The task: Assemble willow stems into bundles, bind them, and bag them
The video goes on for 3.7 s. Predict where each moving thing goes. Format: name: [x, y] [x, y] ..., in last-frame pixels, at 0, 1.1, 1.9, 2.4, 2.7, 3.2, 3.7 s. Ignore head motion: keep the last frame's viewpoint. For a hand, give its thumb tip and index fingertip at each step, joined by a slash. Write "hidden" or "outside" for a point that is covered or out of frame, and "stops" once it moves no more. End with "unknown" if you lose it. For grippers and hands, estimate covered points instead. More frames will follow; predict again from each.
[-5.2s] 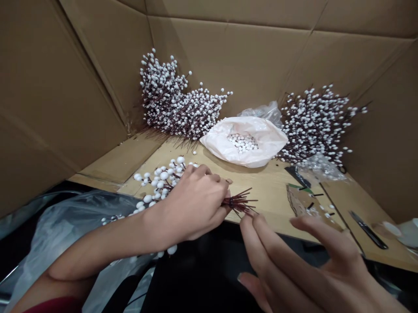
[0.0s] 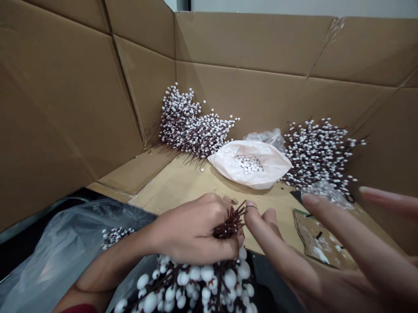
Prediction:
bundle of white-budded willow stems: hidden [194, 254] [199, 242] [200, 254] [206, 244] [218, 247] [220, 250]
thin dark elastic band: [240, 210] [220, 208] hidden hidden hidden hidden hidden
right hand: [296, 240]/[265, 245] [228, 252]/[214, 239] [245, 250]/[238, 229] [228, 170]/[223, 148] [221, 155]/[218, 144] [220, 126]/[223, 134] [209, 138]/[211, 153]

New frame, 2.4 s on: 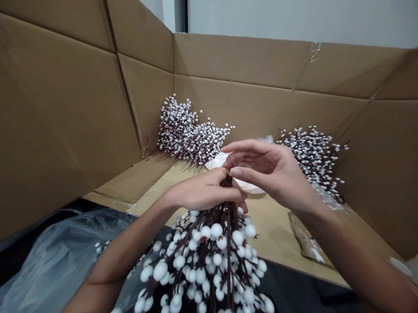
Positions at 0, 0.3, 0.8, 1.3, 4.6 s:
bundle of white-budded willow stems: [206, 252] [212, 241] [225, 241] [225, 245] [117, 244]
large clear plastic bag: [69, 256] [69, 256] [69, 256] [69, 256] [54, 308]
left hand: [247, 197]/[250, 212] [252, 189]/[251, 202] [241, 158]/[239, 153] [235, 171]/[235, 161] outside/[6, 288]
right hand: [230, 175]/[225, 155] [224, 161]/[220, 152] [226, 139]/[226, 144] [214, 147]/[216, 160] [92, 270]/[97, 270]

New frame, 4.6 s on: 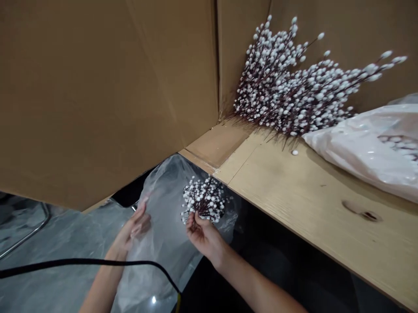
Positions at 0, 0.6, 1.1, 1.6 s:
bundle of white-budded willow stems: [203, 200] [191, 211] [202, 195] [197, 208]
large clear plastic bag: [171, 226] [171, 219] [175, 212] [188, 207]
left hand: [147, 206]/[150, 203] [143, 182]/[134, 200] [162, 190]/[164, 170] [176, 182]/[174, 174]
right hand: [189, 213]/[192, 215] [172, 225]/[168, 227] [196, 207]/[192, 211] [203, 234]/[205, 246]

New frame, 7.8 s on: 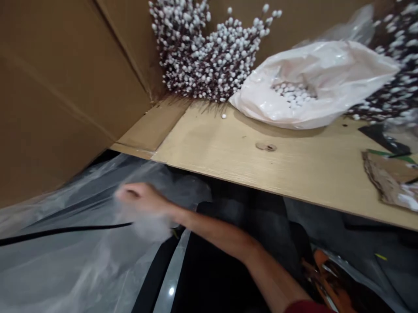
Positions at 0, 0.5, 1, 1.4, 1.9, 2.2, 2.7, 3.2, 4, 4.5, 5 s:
large clear plastic bag: [98, 230] [104, 222] [110, 214] [99, 237] [110, 238] [119, 222] [211, 151] stops
tan rubber band: [261, 146] [261, 146] [261, 146] [261, 146] [261, 146] [261, 146] [264, 146] [278, 132] [300, 103] [300, 110] [299, 111]

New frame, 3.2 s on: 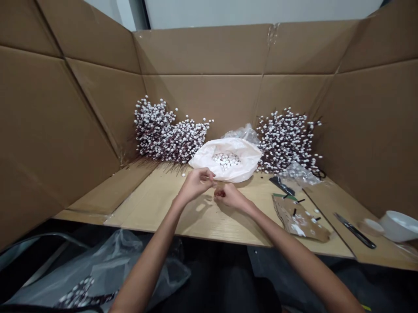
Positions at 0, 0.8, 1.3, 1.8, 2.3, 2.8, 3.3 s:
tan rubber band: [215, 187] [222, 169] [224, 173] [223, 174] [223, 174] [222, 176] [225, 176]
left hand: [216, 183]/[212, 182] [223, 170]/[223, 167] [222, 174]/[224, 169] [223, 173]/[222, 163] [225, 174]/[224, 172] [226, 174]/[222, 173] [230, 179]/[228, 176]
right hand: [216, 199]/[216, 201] [225, 165]/[225, 166] [222, 171]/[225, 169] [221, 172]/[225, 170] [219, 174]/[224, 172] stops

